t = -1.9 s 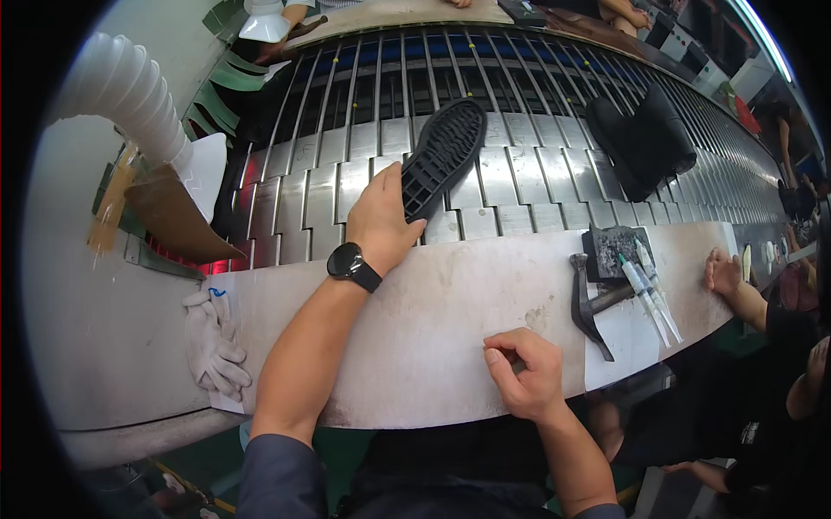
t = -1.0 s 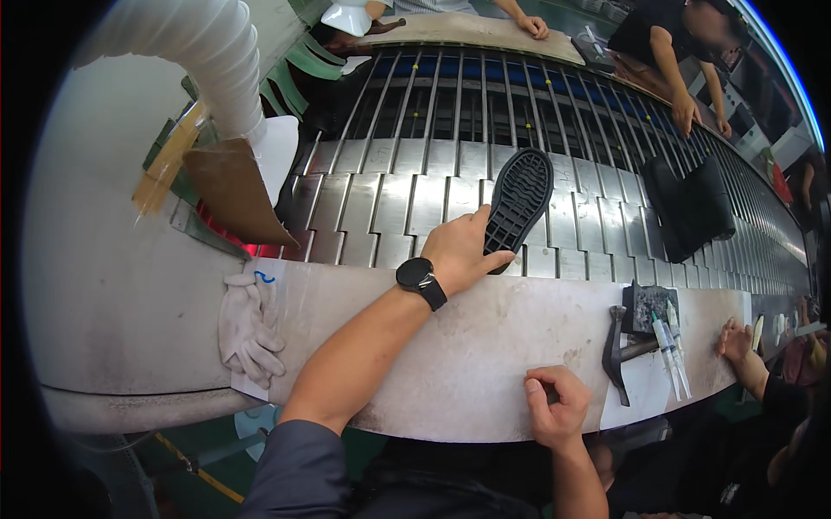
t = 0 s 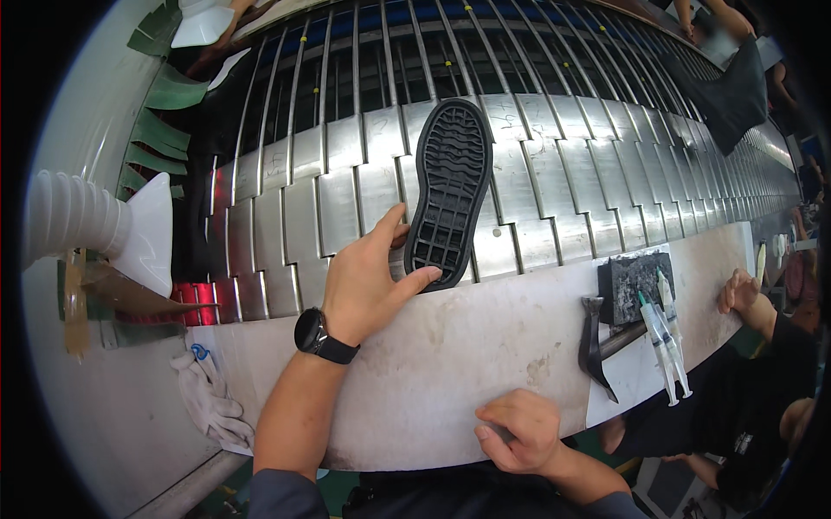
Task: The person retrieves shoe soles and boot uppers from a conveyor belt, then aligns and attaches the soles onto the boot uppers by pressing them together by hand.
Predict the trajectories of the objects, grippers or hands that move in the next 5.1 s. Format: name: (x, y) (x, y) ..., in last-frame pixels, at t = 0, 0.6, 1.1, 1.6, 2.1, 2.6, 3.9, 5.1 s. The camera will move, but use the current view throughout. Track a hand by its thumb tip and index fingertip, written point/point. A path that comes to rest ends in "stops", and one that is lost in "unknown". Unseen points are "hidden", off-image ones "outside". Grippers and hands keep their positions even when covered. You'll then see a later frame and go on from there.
black rubber shoe sole: (448, 195) (453, 187) (453, 187) (453, 187) (458, 170) (402, 170) (237, 369) (237, 369)
black rubber shoe sole: (199, 227) (199, 227) (205, 194) (244, 187) (323, 185) stops
tall black boot upper: hidden (207, 118) (207, 118) (207, 118) (207, 118) (207, 118) (233, 98) (345, 138)
left hand: (428, 269)/(396, 201) (364, 222)/(331, 185) (224, 220)/(187, 222) (253, 208)/(229, 207) (479, 263)/(426, 183) (391, 242)/(366, 185) (265, 96)/(216, 85) (495, 195)/(513, 145)
right hand: (479, 422)/(481, 410) (397, 383)/(403, 362) (374, 365)/(379, 349) (369, 362)/(375, 347) (365, 360)/(370, 348) (361, 368)/(366, 351) (367, 374)/(367, 353) (352, 363)/(350, 348)

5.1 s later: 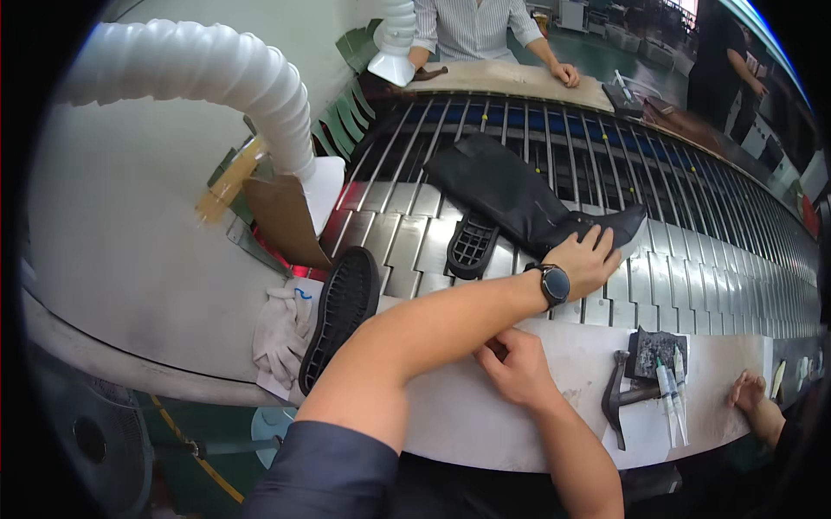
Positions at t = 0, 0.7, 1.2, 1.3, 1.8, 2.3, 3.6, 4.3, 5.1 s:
black rubber shoe sole: (339, 315) (363, 321) (362, 321) (360, 322) (343, 320) (337, 321) (336, 317) (331, 320) (403, 338)
tall black boot upper: (526, 201) (753, 404) stops
left hand: (597, 272)/(617, 244) (358, 387)/(315, 349) (358, 390)/(318, 355) (357, 389)/(319, 356) (351, 392)/(324, 367) (346, 390)/(322, 367) (345, 383)/(320, 362) (341, 380)/(319, 360) (413, 423)/(394, 374)
right hand: (478, 339)/(478, 331) (497, 333)/(495, 327) (497, 332)/(496, 326) (495, 334)/(495, 326) (476, 345)/(479, 335) (468, 347)/(472, 336) (460, 342)/(463, 335) (455, 344)/(459, 335) (467, 332)/(468, 323)

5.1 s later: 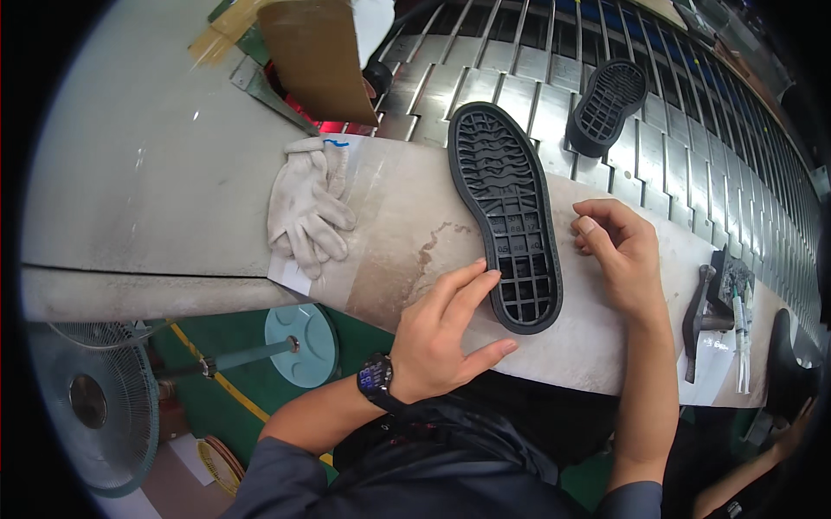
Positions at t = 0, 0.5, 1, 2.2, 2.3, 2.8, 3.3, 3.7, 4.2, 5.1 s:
black zippered boot upper: hidden hidden hidden outside outside outside (739, 450) hidden hidden (588, 445)
left hand: (504, 339)/(491, 268) (391, 119)/(380, 87) (424, 94)/(432, 74) (465, 31)/(461, 29) (485, 36)/(478, 27) outside (410, 423)/(425, 378) (484, 447)/(531, 439) unknown
right hand: (582, 218)/(576, 209) (569, 225)/(567, 215) (565, 224)/(565, 214) (557, 202)/(552, 199) (557, 201)/(552, 197) (623, 161)/(582, 161) unknown

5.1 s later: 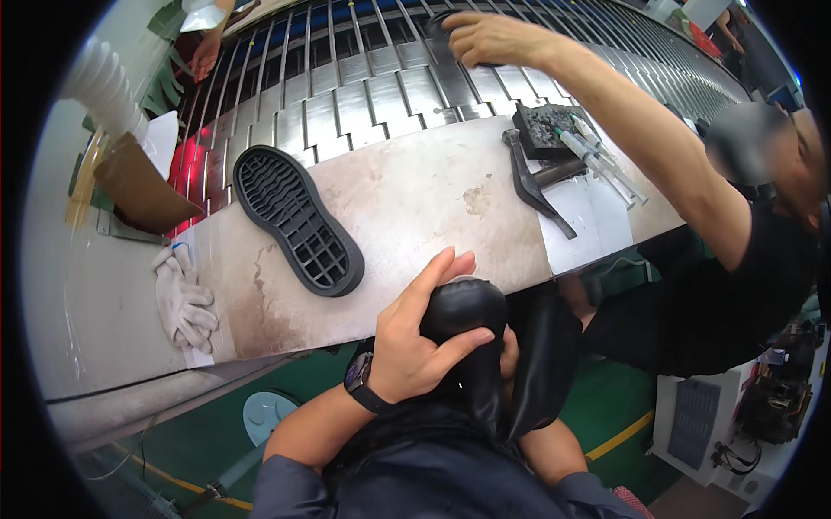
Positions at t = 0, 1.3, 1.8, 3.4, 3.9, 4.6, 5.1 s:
black zippered boot upper: (500, 357) (526, 380) (528, 376) (502, 365) (503, 375) (508, 379) (504, 369)
left hand: (484, 332)/(449, 243) (449, 299)/(444, 254) (462, 292)/(462, 257) (480, 333)/(457, 274) (474, 347)/(457, 269) (467, 370)/(474, 291) (468, 348)/(452, 257)

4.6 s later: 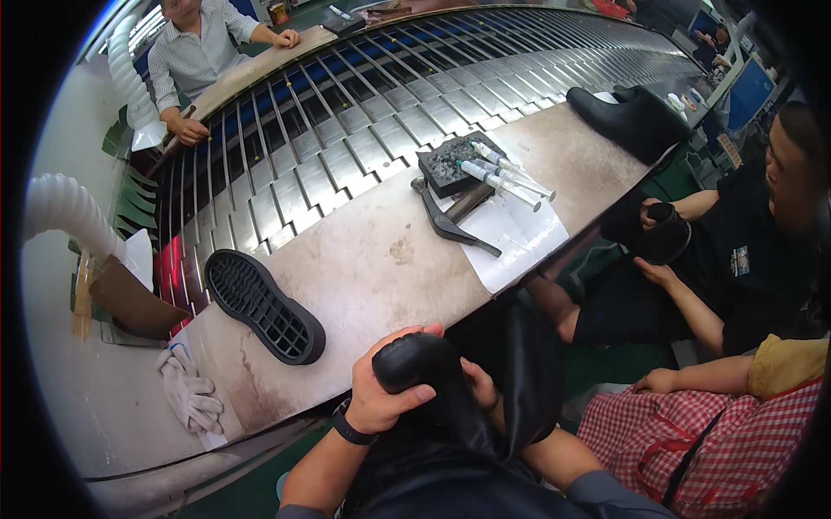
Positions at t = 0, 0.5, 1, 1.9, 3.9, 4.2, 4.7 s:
black zippered boot upper: (474, 389) (471, 382) (471, 388) (466, 387) (457, 397) (470, 397) (482, 385)
left hand: (434, 389)/(426, 325) (432, 372)/(403, 302) (424, 360)/(416, 315) (441, 356)/(422, 320) (385, 340)/(354, 285) (401, 339)/(380, 293) (431, 369)/(400, 304)
right hand: (461, 355)/(427, 358) (454, 351)/(422, 354) (459, 354)/(422, 369) (452, 375)/(422, 385) (457, 407)/(465, 379) (456, 409)/(470, 374) (471, 356)/(427, 385)

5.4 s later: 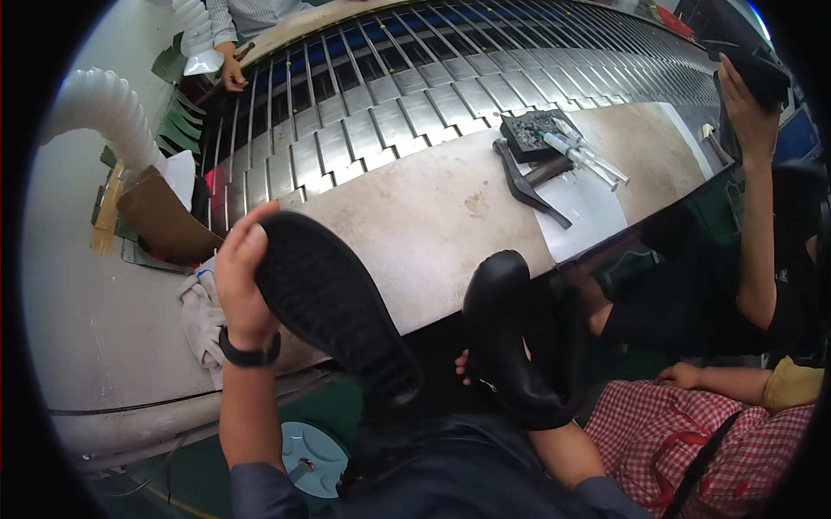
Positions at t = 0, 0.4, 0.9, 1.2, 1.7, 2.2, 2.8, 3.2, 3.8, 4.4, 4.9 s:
black rubber shoe sole: (335, 305) (395, 398) (394, 399) (374, 381) (399, 398) (383, 395) (352, 360) (350, 357) (349, 359) (348, 358) (362, 349)
black zippered boot upper: (519, 340) (519, 340) (522, 342) (521, 344) (518, 344) (524, 341) (463, 413) (454, 414) (452, 412) (451, 412) (456, 406)
left hand: (259, 226)/(278, 199) (371, 351)/(419, 313) (339, 331)/(397, 328) (291, 327)/(392, 294) (340, 323)/(417, 329) (295, 338)/(392, 317) (273, 323)/(390, 294) (270, 339)/(390, 309) (280, 340)/(390, 311) (271, 344)/(388, 314) (296, 328)/(400, 303)
right hand: (516, 323)/(464, 339) (495, 334)/(470, 337) (506, 330)/(470, 342) (502, 331)/(469, 343) (490, 337)/(465, 342) (485, 340)/(465, 348) (458, 375)/(406, 369) (434, 380)/(399, 394) (448, 380)/(393, 378) (450, 381)/(395, 375) (444, 373)/(396, 367)

